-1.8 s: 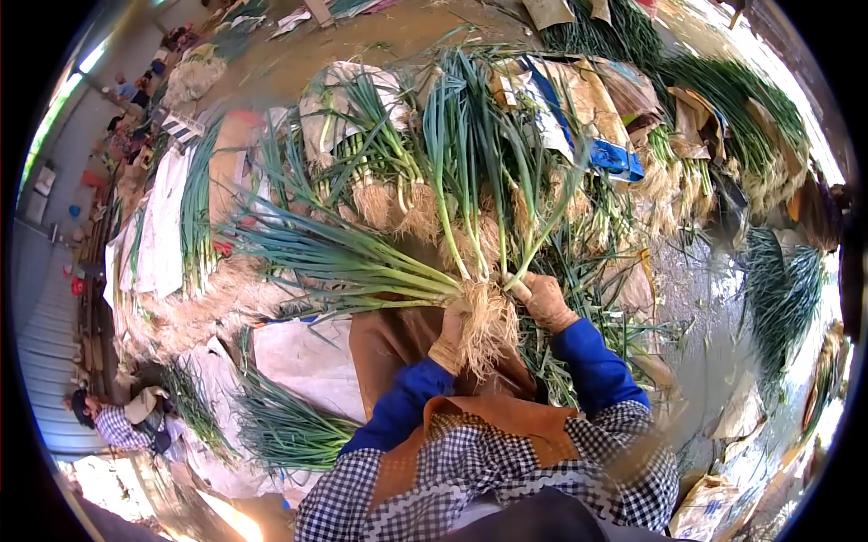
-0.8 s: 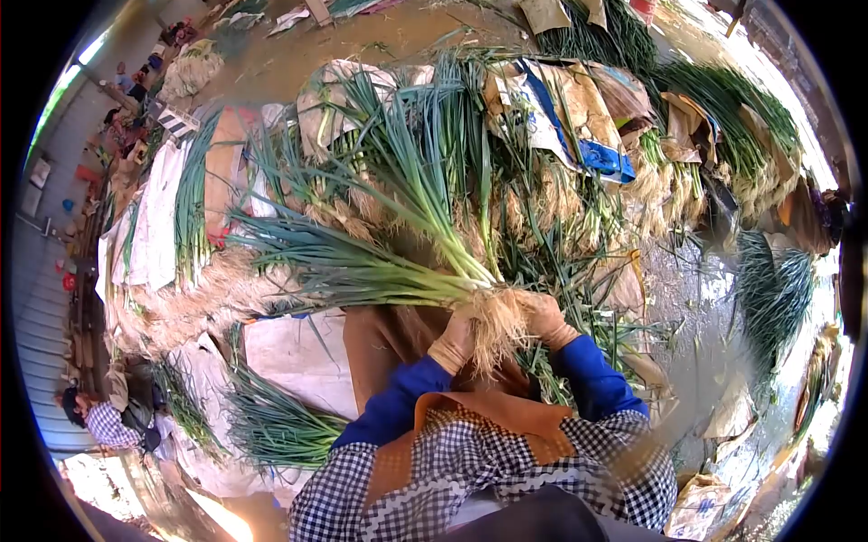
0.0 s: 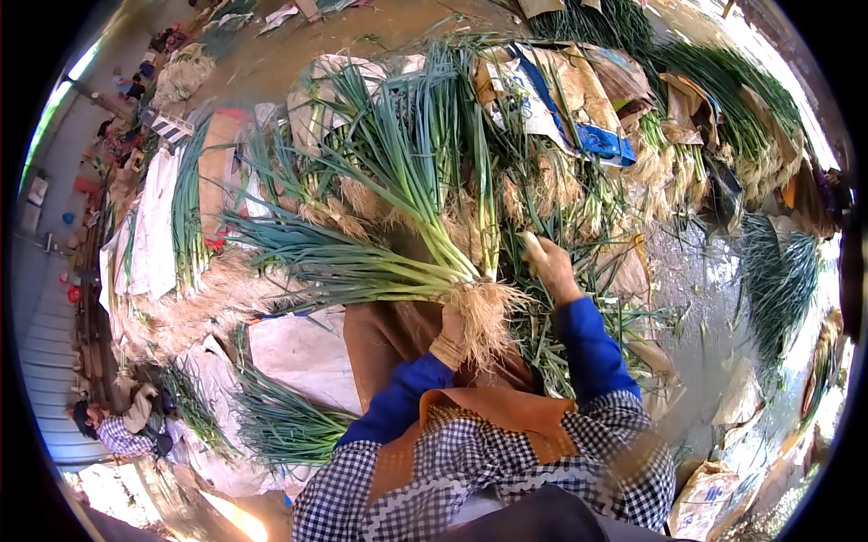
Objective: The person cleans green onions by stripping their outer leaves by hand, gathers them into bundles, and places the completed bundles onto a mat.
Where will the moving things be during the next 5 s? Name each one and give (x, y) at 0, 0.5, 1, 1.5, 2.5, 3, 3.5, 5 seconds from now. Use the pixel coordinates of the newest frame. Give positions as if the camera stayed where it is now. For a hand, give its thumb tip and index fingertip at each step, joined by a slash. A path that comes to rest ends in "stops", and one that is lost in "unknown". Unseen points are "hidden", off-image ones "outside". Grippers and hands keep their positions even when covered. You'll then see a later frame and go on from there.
large bunch of green onions: (418, 249) (410, 245) (411, 245) (405, 245) (403, 226) (392, 239) (387, 251) (395, 276)
left hand: (458, 287)/(490, 284) (440, 286)/(476, 280) (440, 282)/(477, 281) (442, 282)/(473, 283) (429, 264)/(464, 262) (428, 276)/(461, 268) (433, 272)/(455, 269) (497, 340)/(510, 333)
right hand: (533, 238)/(528, 254) (558, 276)/(562, 288) (485, 223)/(471, 232) (475, 212)/(461, 221) (489, 368)/(500, 364) (458, 277)/(464, 265) (526, 318)/(523, 317) (438, 322)/(446, 258)

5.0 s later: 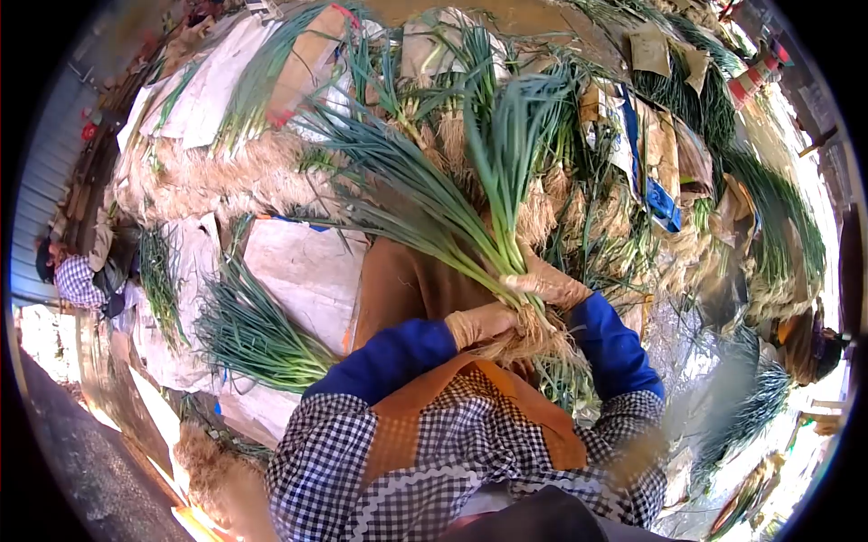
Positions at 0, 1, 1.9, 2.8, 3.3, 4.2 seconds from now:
large bunch of green onions: (468, 224) (470, 197) (489, 210) (481, 212) (484, 211) (500, 222)
left hand: (531, 323)/(544, 321) (518, 250)/(540, 213) (514, 296)/(533, 260) (506, 298)/(527, 279) (500, 297)/(524, 286) (518, 293)/(536, 252)
right hand: (505, 280)/(518, 229) (649, 321)/(641, 316) (533, 206)/(533, 199) (557, 195)/(562, 196) (514, 274)/(504, 250) (617, 277)/(619, 258)

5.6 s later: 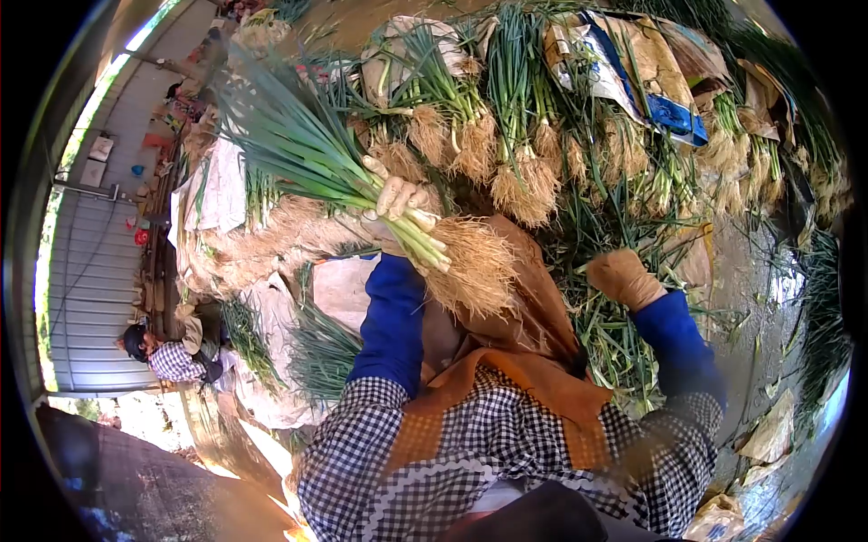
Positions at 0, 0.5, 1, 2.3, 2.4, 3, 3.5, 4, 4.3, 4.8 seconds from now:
large bunch of green onions: (353, 179) (331, 195) (284, 238) (340, 371) (359, 373) hidden hidden hidden hidden hidden
small bunch of green onions: (513, 111) (513, 111) (513, 111) hidden hidden (505, 102) (518, 130) (523, 132) (513, 139) (510, 144)
left hand: (371, 216)/(372, 162) (328, 228)/(331, 186) (284, 255)/(285, 249) (363, 366)/(365, 364) (398, 366)/(400, 364) (363, 295)/(354, 285) (551, 226)/(554, 222) (540, 227)/(556, 222) (522, 238)/(532, 246) (521, 238)/(536, 247)
right hand: (599, 274)/(596, 273) (563, 287)/(560, 280) (592, 277)/(594, 270) (566, 262)/(577, 276) (607, 277)/(608, 280) (506, 139)/(531, 124) (553, 193)/(564, 198) (574, 190)/(561, 190) (533, 205)/(540, 211) (523, 192)/(517, 195)

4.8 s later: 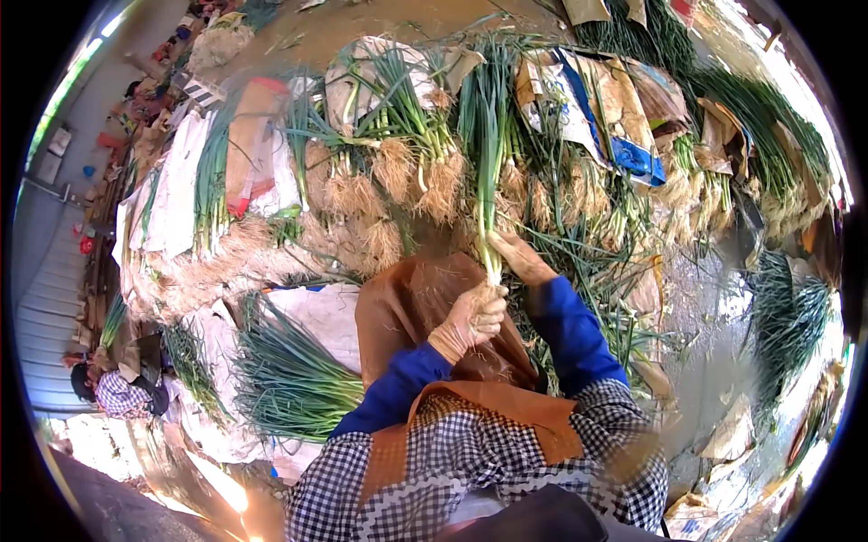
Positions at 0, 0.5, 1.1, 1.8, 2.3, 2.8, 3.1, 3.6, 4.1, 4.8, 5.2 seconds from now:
small bunch of green onions: (487, 190) (453, 172) (443, 175) (490, 187) (488, 188) (487, 192) (480, 183) (482, 185) (482, 182) (407, 165) (419, 177)
left hand: (489, 282)/(506, 292) (434, 246)/(464, 243) (477, 256)/(486, 248) (509, 283)/(517, 277) (507, 283)/(522, 278) (505, 285)/(516, 285) (489, 277)/(498, 277) (501, 284)/(512, 282) (482, 275)/(496, 274) (450, 237)/(458, 217) (470, 254)/(480, 244)
right hand: (492, 235)/(483, 237) (516, 263)/(523, 271) (536, 212)/(524, 203) (532, 286)/(533, 302) (510, 221)/(506, 223) (519, 218)/(508, 222) (584, 306)/(582, 320) (491, 222)/(487, 221) (536, 238)/(521, 241) (497, 158)/(513, 160) (534, 236)/(537, 238)

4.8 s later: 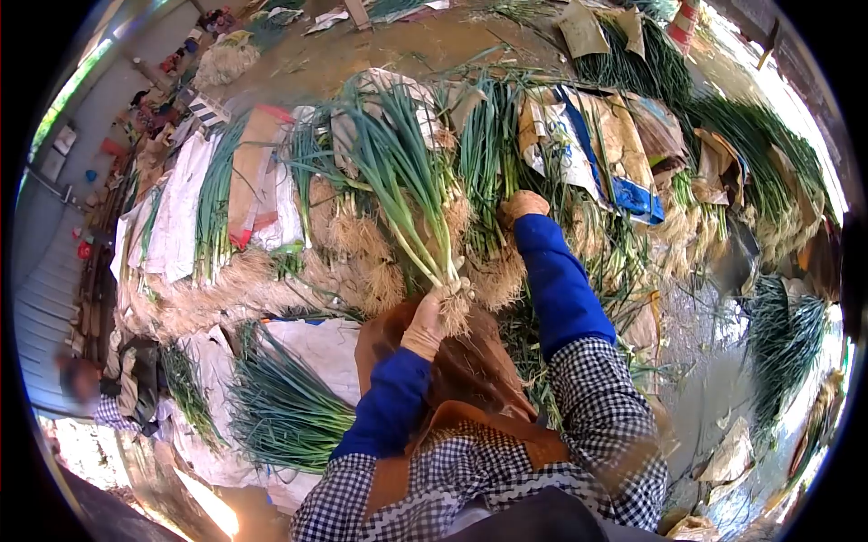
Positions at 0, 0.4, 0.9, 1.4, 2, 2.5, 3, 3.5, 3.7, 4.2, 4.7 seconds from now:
small bunch of green onions: (414, 210) (427, 223) (471, 248) (474, 238) (475, 242) (471, 235) stops
left hand: (455, 284)/(463, 263) (474, 301)/(485, 291) (522, 337)/(523, 325) (501, 323)/(511, 317) (503, 326)/(513, 322) (490, 313)/(509, 305) (512, 334)/(519, 326) (499, 329)/(509, 319) (493, 330)/(501, 323) (495, 325)/(513, 323) (501, 328)/(509, 321)
right hand: (500, 201)/(516, 202) (538, 283)/(540, 283) (508, 259)/(523, 255) (617, 338)/(619, 345) (546, 293)/(538, 302) (575, 327)/(583, 333) (513, 311)/(507, 313) (512, 281)/(497, 276) (504, 266)/(491, 256) (498, 268)/(490, 256) (506, 271)/(502, 268)

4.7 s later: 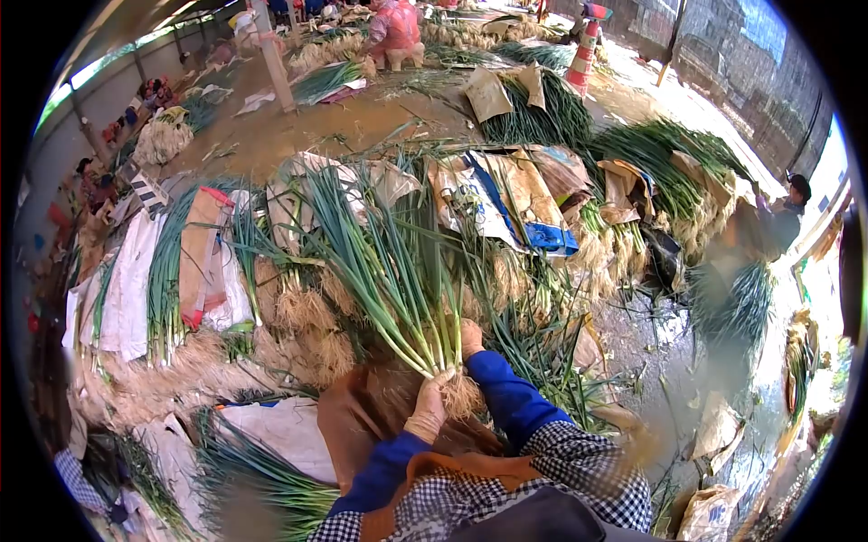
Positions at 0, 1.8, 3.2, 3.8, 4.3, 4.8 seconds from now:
small bunch of green onions: (404, 298) (404, 302) (409, 299) (410, 304) (408, 302) (341, 280)
left hand: (449, 371)/(456, 364) (449, 374)/(451, 361) (448, 374)/(455, 363) (455, 370)/(460, 362) (453, 379)/(463, 370) (379, 338)/(383, 307)
right hand: (444, 323)/(439, 322) (482, 368)/(485, 355) (481, 351)/(479, 348) (460, 335)/(463, 328) (497, 370)/(495, 384) (429, 306)/(443, 300)

